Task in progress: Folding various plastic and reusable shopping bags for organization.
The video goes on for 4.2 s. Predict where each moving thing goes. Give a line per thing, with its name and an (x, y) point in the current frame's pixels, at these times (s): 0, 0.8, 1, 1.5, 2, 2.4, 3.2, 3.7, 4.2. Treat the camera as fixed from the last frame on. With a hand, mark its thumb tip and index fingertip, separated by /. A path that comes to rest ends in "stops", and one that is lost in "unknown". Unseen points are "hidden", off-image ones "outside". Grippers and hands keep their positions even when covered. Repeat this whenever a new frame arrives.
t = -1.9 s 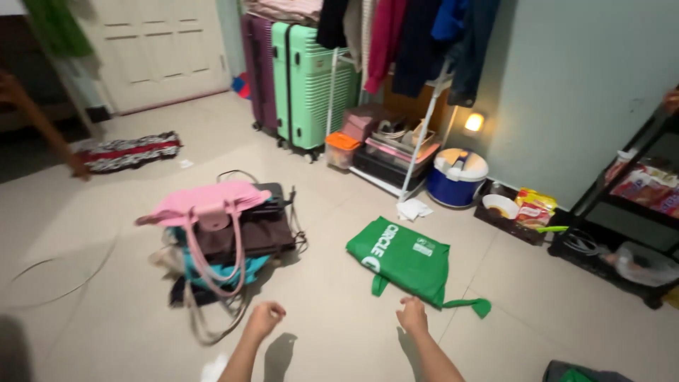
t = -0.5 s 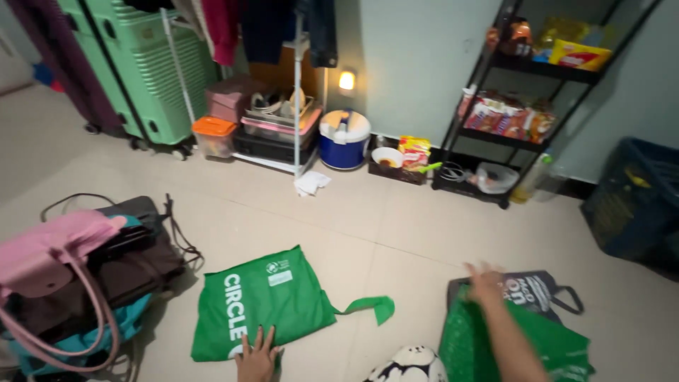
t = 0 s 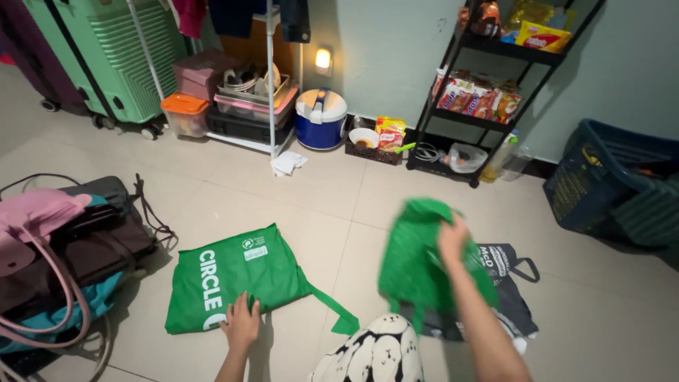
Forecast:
green Point Coffee tote bag: (430, 265) (234, 293) (231, 291) (249, 284) (234, 289) (231, 294) (213, 287) (242, 294) (243, 286)
left hand: (259, 298)/(243, 286) (211, 329)/(187, 305) (240, 316)/(222, 288) (170, 322)/(173, 305) (184, 321)/(181, 320) (192, 328)/(184, 327) (195, 314)/(188, 310) (211, 320)/(201, 297) (221, 315)/(220, 298)
right hand: (441, 223)/(445, 213) (301, 282)/(312, 260) (295, 279)/(305, 255) (338, 233)/(347, 228) (285, 296)/(298, 264) (287, 297)/(314, 272) (272, 255)/(274, 248) (286, 291)/(278, 273) (293, 284)/(288, 271)

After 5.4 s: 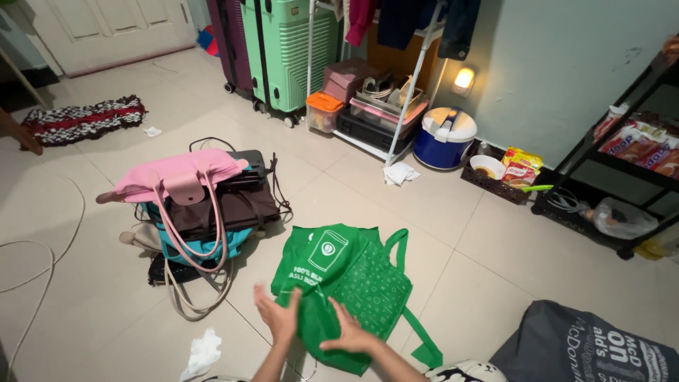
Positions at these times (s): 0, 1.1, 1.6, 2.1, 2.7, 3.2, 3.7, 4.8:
green Point Coffee tote bag: (345, 292) (370, 287) (339, 287) (335, 299) (337, 323) (337, 336) (338, 347) (342, 307)
left hand: (297, 288)/(256, 283) (325, 340)/(343, 303) (291, 323)/(295, 299) (283, 337)/(292, 314) (279, 306)/(278, 314) (326, 319)/(317, 298) (328, 340)/(319, 308) (321, 303)/(315, 289)
right hand: (320, 349)/(330, 296) (413, 306)/(410, 298) (417, 325)/(423, 287) (396, 306)/(368, 301) (376, 304)/(387, 301) (382, 307)/(390, 293) (352, 338)/(358, 319) (364, 292)/(358, 272)

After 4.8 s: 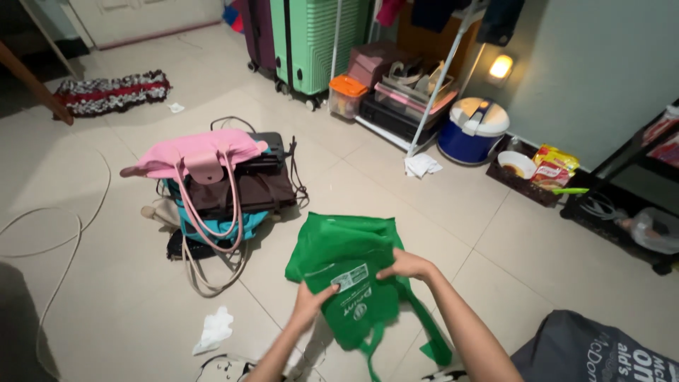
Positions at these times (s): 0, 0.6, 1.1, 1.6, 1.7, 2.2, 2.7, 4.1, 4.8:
green Point Coffee tote bag: (355, 292) (355, 291) (358, 263) (360, 273) (358, 271) (356, 270) (354, 289) (351, 306) (388, 321)
left hand: (335, 286)/(330, 272) (325, 298)/(346, 291) (329, 291)/(327, 289) (335, 264)/(327, 269) (331, 263)/(326, 268) (334, 259)/(323, 260) (333, 276)/(315, 259) (348, 303)/(351, 300) (374, 289)/(358, 278)
right hand: (378, 279)/(374, 259) (385, 299)/(364, 287) (371, 304)/(362, 293) (384, 273)/(392, 269) (381, 266)/(396, 265) (379, 265)/(392, 271) (378, 281)/(392, 270) (354, 289)/(368, 275) (394, 309)/(393, 293)

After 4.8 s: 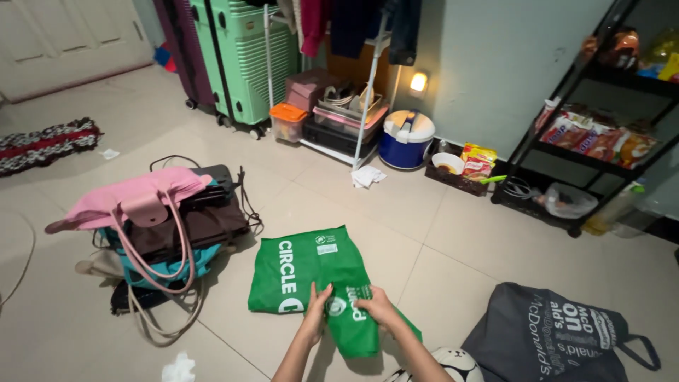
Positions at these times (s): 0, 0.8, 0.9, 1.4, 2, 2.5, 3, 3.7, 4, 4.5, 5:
green Point Coffee tote bag: (351, 316) (323, 320) (321, 327) (316, 304) (347, 302) (454, 329) outside (449, 304) (324, 318) (311, 357) (379, 368)
grey McDonald's tote bag: (550, 334) (550, 334) (550, 334) (550, 334) (550, 334) (550, 334) (532, 339) (420, 259) (362, 270) (342, 294) (339, 296)
left hand: (333, 289)/(319, 283) (310, 287)/(313, 290) (305, 288)/(309, 291) (276, 286)/(282, 284) (308, 269)/(317, 267) (450, 275)/(460, 285) outside/(508, 367) (375, 231)/(380, 223) (314, 265)/(319, 254) (366, 316)/(377, 292) (363, 346)/(384, 314)
right hand: (355, 303)/(352, 290) (320, 302)/(320, 298) (317, 309)/(317, 304) (337, 299)/(337, 282) (380, 302)/(379, 268) (454, 319)/(441, 305) outside/(577, 379) (454, 300)/(451, 298) (329, 311)/(330, 305) (329, 367)/(321, 358) (377, 380)/(374, 367)

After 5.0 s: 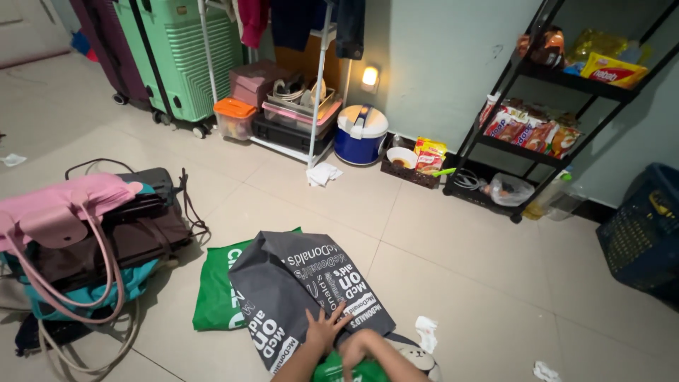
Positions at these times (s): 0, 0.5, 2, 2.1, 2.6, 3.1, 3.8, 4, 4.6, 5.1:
green Point Coffee tote bag: (350, 370) (373, 345) (329, 265) (339, 300) (336, 271) (358, 344) (320, 259) (297, 272) (234, 347) (187, 358)
grey McDonald's tote bag: (306, 297) (301, 295) (288, 256) (288, 258) (277, 268) (285, 268) (307, 268) (286, 283) (195, 381) (189, 347)
left hand: (332, 350)/(352, 313) (339, 349)/(335, 322) (240, 289)/(242, 257) (244, 271)/(240, 255) (249, 276)/(271, 251) (220, 275)/(229, 266) (214, 286)/(218, 231) (215, 314)/(197, 240) (105, 371)/(76, 311) outside/(83, 305)
right hand: outside/(345, 369) (368, 337)/(355, 326) (335, 254)/(332, 234) (334, 287)/(324, 281) (328, 269)/(312, 260) (346, 326)/(320, 313) (343, 226)/(334, 222) (318, 235)/(308, 232) (229, 359)/(212, 360) (304, 254)/(303, 253)

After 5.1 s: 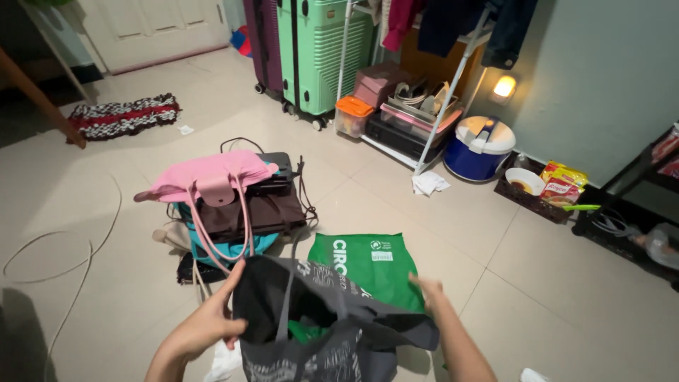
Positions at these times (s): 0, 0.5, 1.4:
green Circle K tote bag: (369, 265) (365, 259) (450, 232)
left hand: (245, 326)/(243, 260) (252, 328)/(254, 266) (328, 311)/(326, 268)
right hand: (405, 269)/(403, 267) (406, 279)/(398, 275) (479, 234)/(479, 226)

